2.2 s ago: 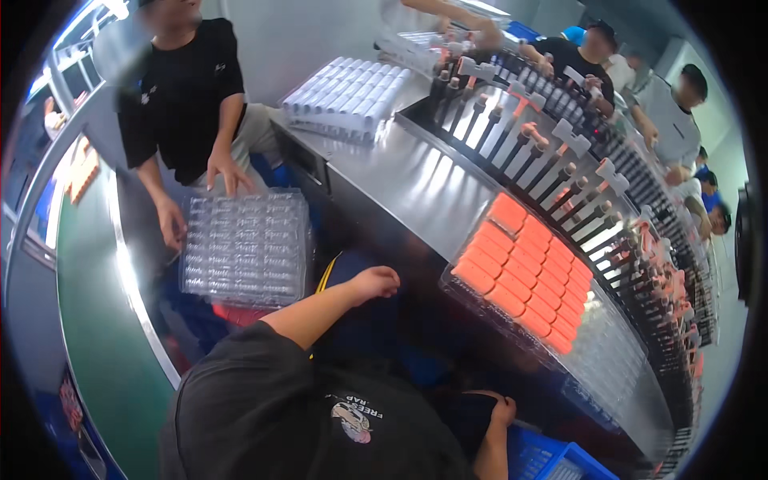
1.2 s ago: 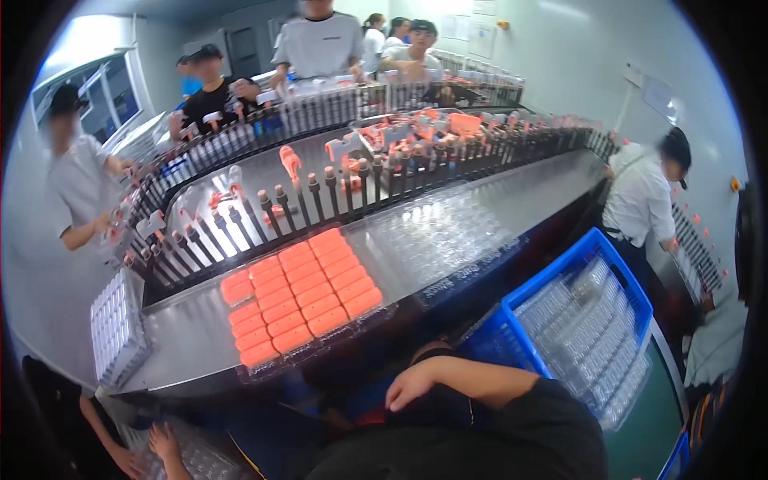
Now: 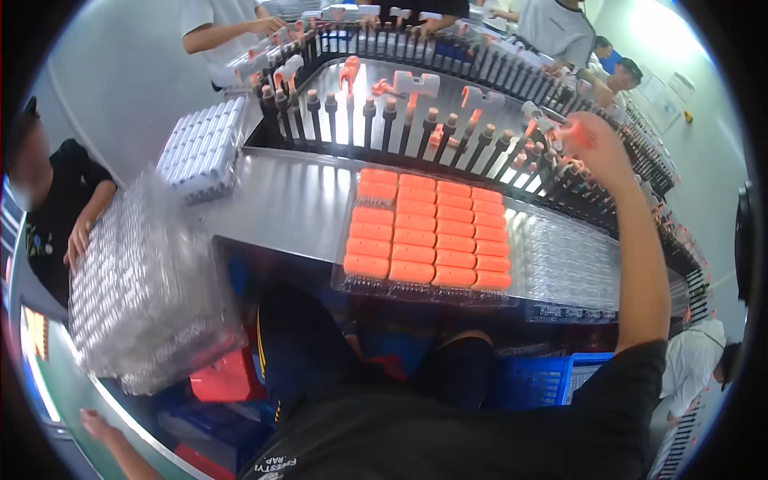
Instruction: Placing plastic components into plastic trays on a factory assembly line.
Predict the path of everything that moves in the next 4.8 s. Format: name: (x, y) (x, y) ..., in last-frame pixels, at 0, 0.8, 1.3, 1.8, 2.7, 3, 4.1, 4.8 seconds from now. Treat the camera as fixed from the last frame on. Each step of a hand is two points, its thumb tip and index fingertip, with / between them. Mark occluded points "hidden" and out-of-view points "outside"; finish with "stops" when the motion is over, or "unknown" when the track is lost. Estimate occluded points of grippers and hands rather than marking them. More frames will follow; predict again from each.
stack of clear plastic trays: (150, 288) (164, 325) (199, 340) (554, 431) (651, 347) (646, 434) (605, 431) (601, 430)
orange plastic part: (576, 134) (370, 197) (354, 195) (345, 191) stops
left hand: (89, 407)/(89, 405) (239, 256)/(251, 237) (230, 230)/(246, 198) (564, 321)/(611, 312) (585, 441)/(600, 439) (573, 435)/(588, 431) (545, 384)/(548, 381) (563, 407)/(585, 375)
right hand: (564, 150)/(563, 131) (374, 206)/(374, 191) (358, 199)/(363, 192) (188, 428)/(141, 367) outside/(673, 453) unknown

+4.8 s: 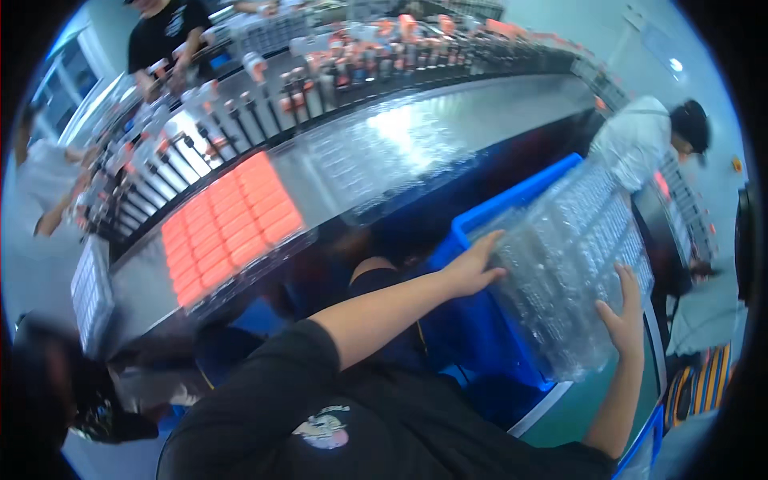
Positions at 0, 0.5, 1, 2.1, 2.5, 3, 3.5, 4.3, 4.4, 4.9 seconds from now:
orange plastic part: hidden hidden hidden (419, 335) (399, 330) (179, 294) (172, 302) stops
orange plastic part: hidden hidden hidden (359, 38) (293, 59) (143, 307) (154, 314) stops
orange plastic part: hidden hidden hidden hidden hidden hidden hidden (400, 25) (414, 29) (353, 34)
left hand: (504, 275)/(501, 230) (440, 305)/(447, 279) (246, 355)/(244, 348) (357, 58)/(360, 32) (296, 79)/(294, 64) (189, 319)/(178, 303) (196, 322)/(188, 308) (160, 286)/(159, 289) stops
right hand: (603, 309)/(620, 268) (608, 295)/(622, 266) (356, 165)/(366, 137) (420, 338)/(426, 323) (405, 336)/(405, 316) (223, 303)/(212, 279) (212, 306)/(204, 295) (419, 33)/(428, 34) (439, 39)/(444, 35) (374, 52)/(372, 41)

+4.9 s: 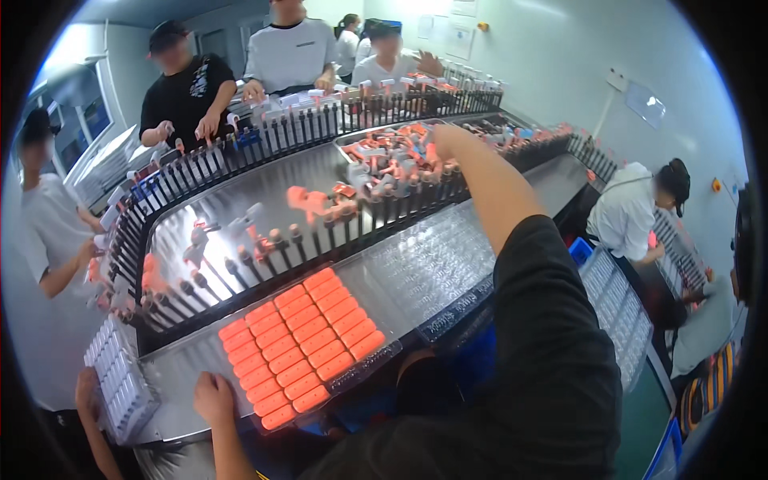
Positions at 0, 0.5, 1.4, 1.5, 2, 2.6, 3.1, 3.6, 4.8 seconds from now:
clear tray of orange parts: (300, 348) (300, 348) (300, 348) (300, 348) (288, 360) (287, 357) (280, 354) (280, 352) (309, 353)
empty clear plastic tray: (434, 274) (434, 274) (434, 274) (450, 262) (408, 285) (403, 284) (389, 279) stops
empty clear plastic tray: hidden hidden hidden hidden hidden hidden (622, 323) (622, 315) (655, 253)
orange plastic part: (432, 146) (364, 241) (327, 393) stops
left hand: (216, 377)/(212, 383) (222, 375)/(219, 380) (224, 378)/(222, 383) (225, 378)/(222, 383) (213, 380)/(218, 385) (210, 374)/(219, 377) (212, 378)/(207, 366) (203, 373)/(203, 365) (209, 386)/(212, 381)
right hand: (443, 163)/(438, 151) (373, 233)/(369, 222) (421, 326)/(427, 297) (421, 328)/(428, 300) (369, 374)/(374, 352) (366, 367)/(373, 350) (540, 287)/(545, 280) (597, 303)/(596, 301) (663, 277)/(665, 279)

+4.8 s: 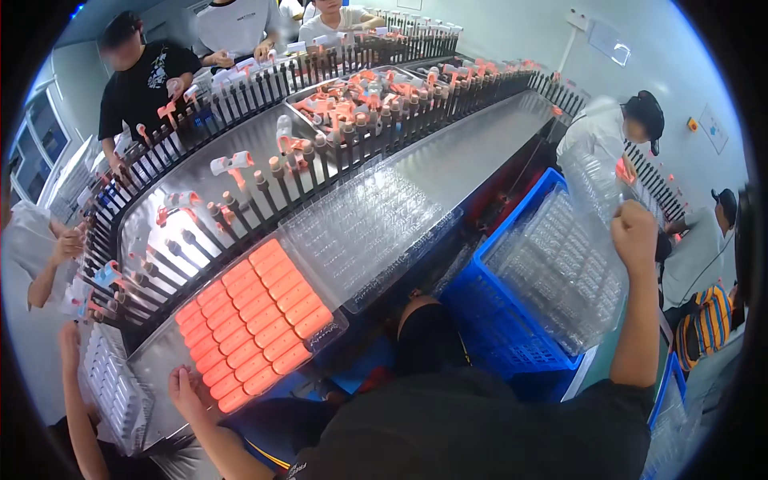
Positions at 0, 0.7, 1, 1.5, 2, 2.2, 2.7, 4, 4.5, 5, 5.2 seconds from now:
clear tray of orange parts: (254, 326) (288, 309) (288, 309) (289, 306) (294, 311) (296, 306) (334, 287) (438, 180) (452, 170) (464, 164) (465, 169)
empty clear plastic tray: (366, 230) (366, 230) (366, 230) (366, 230) (366, 230) (366, 230) (443, 181) hidden hidden (490, 167) (490, 167)
empty clear plastic tray: (596, 192) (589, 183) (585, 149) (496, 159) (484, 146) (480, 150) (477, 147) (489, 148) (498, 146) stops
left hand: (179, 369)/(182, 366) (346, 377)/(341, 369) (344, 370)/(348, 357) (299, 367)/(313, 361) (315, 374)/(303, 353) (308, 372)/(307, 350) (349, 356)/(318, 324) (465, 213)/(430, 201) (479, 204)/(445, 189) (473, 203)/(473, 211) (479, 215)/(497, 232)
right hand: (617, 221)/(621, 223) (602, 205)/(619, 181) (575, 197)/(593, 195) (505, 194)/(505, 183) (487, 184)/(485, 181) (476, 162)/(477, 156) (466, 174)/(467, 166) (482, 187)/(476, 171) (498, 179)/(485, 170) (499, 179)/(485, 162) (500, 177)/(493, 160)

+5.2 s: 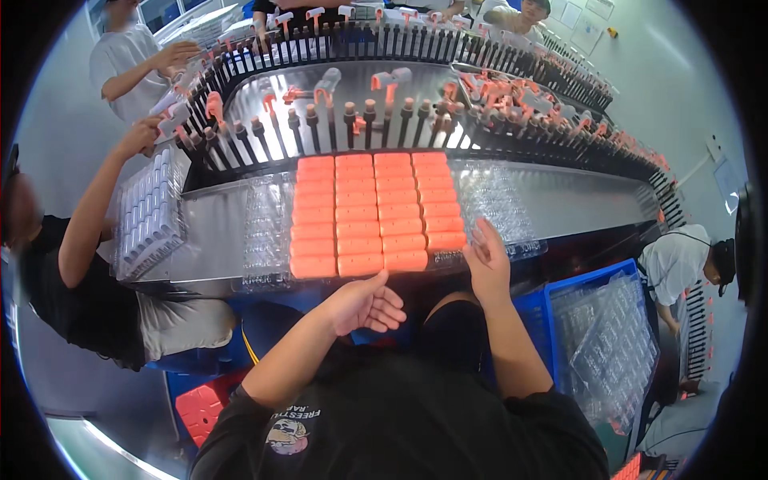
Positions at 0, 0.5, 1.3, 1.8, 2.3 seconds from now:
left hand: (382, 272)/(396, 302) (364, 346)/(361, 340) (353, 323)/(351, 320) stops
right hand: (468, 250)/(479, 224) (408, 343)/(405, 336) (404, 318)/(405, 312) stops

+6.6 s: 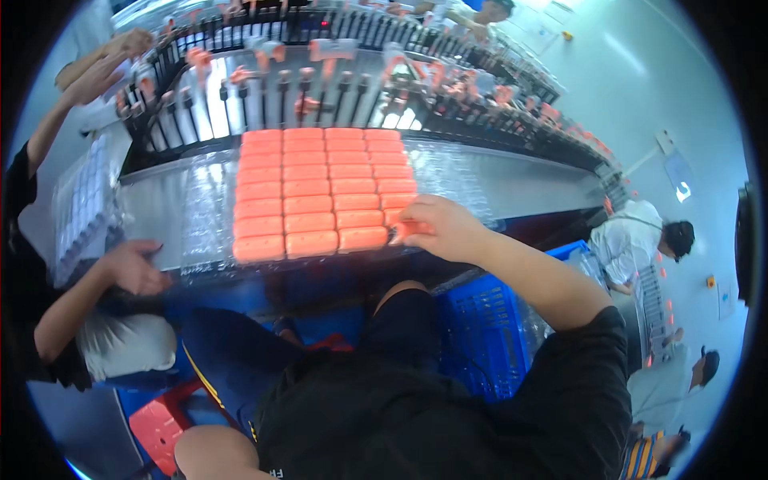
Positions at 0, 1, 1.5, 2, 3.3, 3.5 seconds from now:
clear tray of orange parts: (324, 192) (350, 192) (377, 213) (671, 392) (571, 435) (576, 439)
orange plastic part: (410, 228) (404, 257) (404, 257) (404, 257) hidden hidden
left hand: (265, 408)/(161, 384) (230, 200)/(227, 198) (207, 211)/(217, 194) (538, 309)/(511, 216) (475, 371)/(479, 363) (458, 356)/(461, 350)
right hand: (412, 242)/(407, 217) (399, 188)/(400, 188) (416, 228)/(420, 210) (631, 396)/(628, 366) (549, 450)/(544, 454) (556, 450)/(541, 460)

